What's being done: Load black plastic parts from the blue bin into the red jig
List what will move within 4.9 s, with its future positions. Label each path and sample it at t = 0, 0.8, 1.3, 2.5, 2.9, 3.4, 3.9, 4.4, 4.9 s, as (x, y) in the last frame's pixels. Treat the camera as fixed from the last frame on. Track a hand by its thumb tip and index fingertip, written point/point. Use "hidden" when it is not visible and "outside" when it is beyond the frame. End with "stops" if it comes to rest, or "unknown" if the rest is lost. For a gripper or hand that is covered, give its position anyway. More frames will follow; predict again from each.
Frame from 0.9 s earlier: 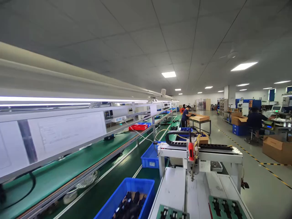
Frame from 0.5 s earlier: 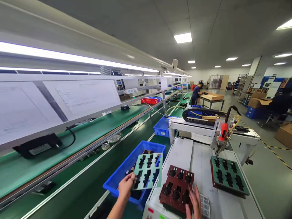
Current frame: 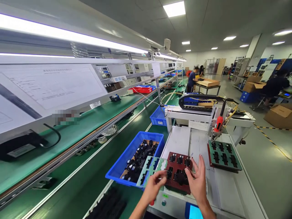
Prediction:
black plastic part: (180, 177) (177, 190) (179, 192) (178, 183) hidden hidden hidden hidden hidden
left hand: (164, 177)/(164, 172) (180, 203)/(176, 181) (181, 206)/(177, 183) (175, 197)/(172, 181) (151, 174)/(145, 171) (174, 194)/(180, 186) (177, 201)/(172, 182) (176, 204)/(172, 185) (176, 204)/(172, 185)
right hand: (188, 170)/(200, 157) (192, 188)/(199, 167) (186, 192)/(196, 170) (176, 186)/(189, 167) (177, 173)/(179, 161) (183, 169)/(191, 155) (182, 190)/(190, 167) (178, 195)/(187, 168) (177, 197)/(186, 172)

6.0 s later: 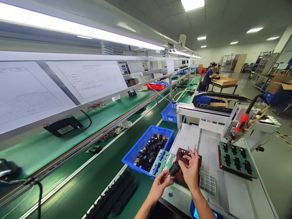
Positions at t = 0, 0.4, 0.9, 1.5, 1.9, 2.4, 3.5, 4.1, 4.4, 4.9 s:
black plastic part: (174, 168) (178, 182) (179, 181) (178, 181) (176, 181) hidden hidden hidden hidden hidden
black plastic part: (181, 154) (181, 154) (181, 154) (181, 154) (181, 154) (181, 154) (174, 162) (174, 180) stops
left hand: (170, 178)/(171, 171) (176, 191)/(179, 173) (181, 192)/(177, 174) (181, 191)/(177, 173) (179, 193)/(175, 173) (156, 167)/(147, 161) (167, 178)/(170, 173) (177, 191)/(173, 172) stops
right hand: (182, 160)/(194, 149) (189, 169)/(198, 156) (185, 182)/(193, 166) (184, 181)/(193, 165) (180, 187)/(196, 171) (172, 170)/(176, 157) (179, 153)/(186, 145) (184, 176)/(184, 184) (177, 180)/(181, 191) (176, 182)/(180, 191)

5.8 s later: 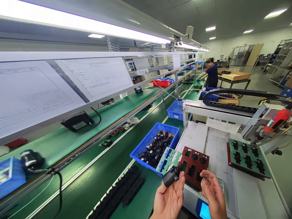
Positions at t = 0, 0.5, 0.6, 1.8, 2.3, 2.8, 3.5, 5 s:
black plastic part: (171, 176) (171, 172) (170, 169) hidden hidden hidden hidden hidden
black plastic part: (195, 156) (195, 156) (195, 156) (195, 156) (195, 156) (195, 156) (195, 156) (201, 169)
sheet of white labels: (220, 184) (220, 184) (220, 184) (220, 184) (226, 185) (228, 187) (232, 186) (245, 188)
left hand: (169, 180)/(180, 172) (169, 176)/(180, 167) (168, 173)/(179, 164) (201, 166)/(200, 160) (220, 180)/(224, 182) (222, 180)/(226, 183) (221, 180)/(224, 174) (203, 180)/(202, 166)
right hand: (204, 179)/(203, 173) (203, 180)/(202, 175) (203, 179)/(202, 174) (223, 178)/(221, 175) (229, 183)/(226, 182) (230, 186)/(227, 182) (232, 188)/(227, 184) (212, 158)/(226, 145)

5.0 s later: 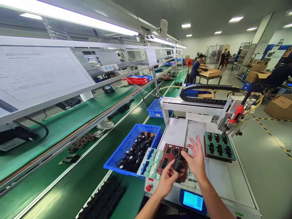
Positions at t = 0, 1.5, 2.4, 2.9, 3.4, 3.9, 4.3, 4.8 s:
black plastic part: (178, 162) (174, 175) (159, 167) (159, 172) (159, 179) stops
black plastic part: (182, 153) (182, 153) (182, 153) (178, 150) (168, 171) (169, 178) stops
left hand: (178, 173)/(179, 159) (176, 184)/(172, 166) (154, 170)/(166, 166) (153, 182)/(158, 164) (165, 180)/(168, 171) (169, 194)/(166, 169) (172, 188)/(167, 168) (172, 187)/(167, 168)
right hand: (184, 150)/(197, 136) (177, 174)/(188, 155) (177, 153)/(182, 142) (175, 149)/(178, 142) (173, 157)/(179, 148) (181, 169)/(180, 162) (174, 180)/(174, 187) (172, 182)/(172, 190)

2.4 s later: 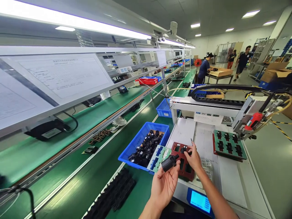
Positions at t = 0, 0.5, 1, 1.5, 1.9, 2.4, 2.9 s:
black plastic part: (169, 163) (169, 168) (169, 175) stops
black plastic part: (189, 151) (186, 150) (177, 168) (179, 175) stops
left hand: (165, 165)/(176, 162) (165, 176)/(168, 160) (175, 175)/(177, 167) (179, 189)/(176, 166) (182, 184)/(177, 164) (183, 183)/(177, 164) (181, 186)/(176, 165)
right hand: (186, 152)/(191, 142) (183, 148)/(186, 142) (184, 154)/(189, 146) (192, 166)/(191, 160) (185, 175)/(185, 183) (183, 178)/(183, 185) (183, 177)/(188, 161)

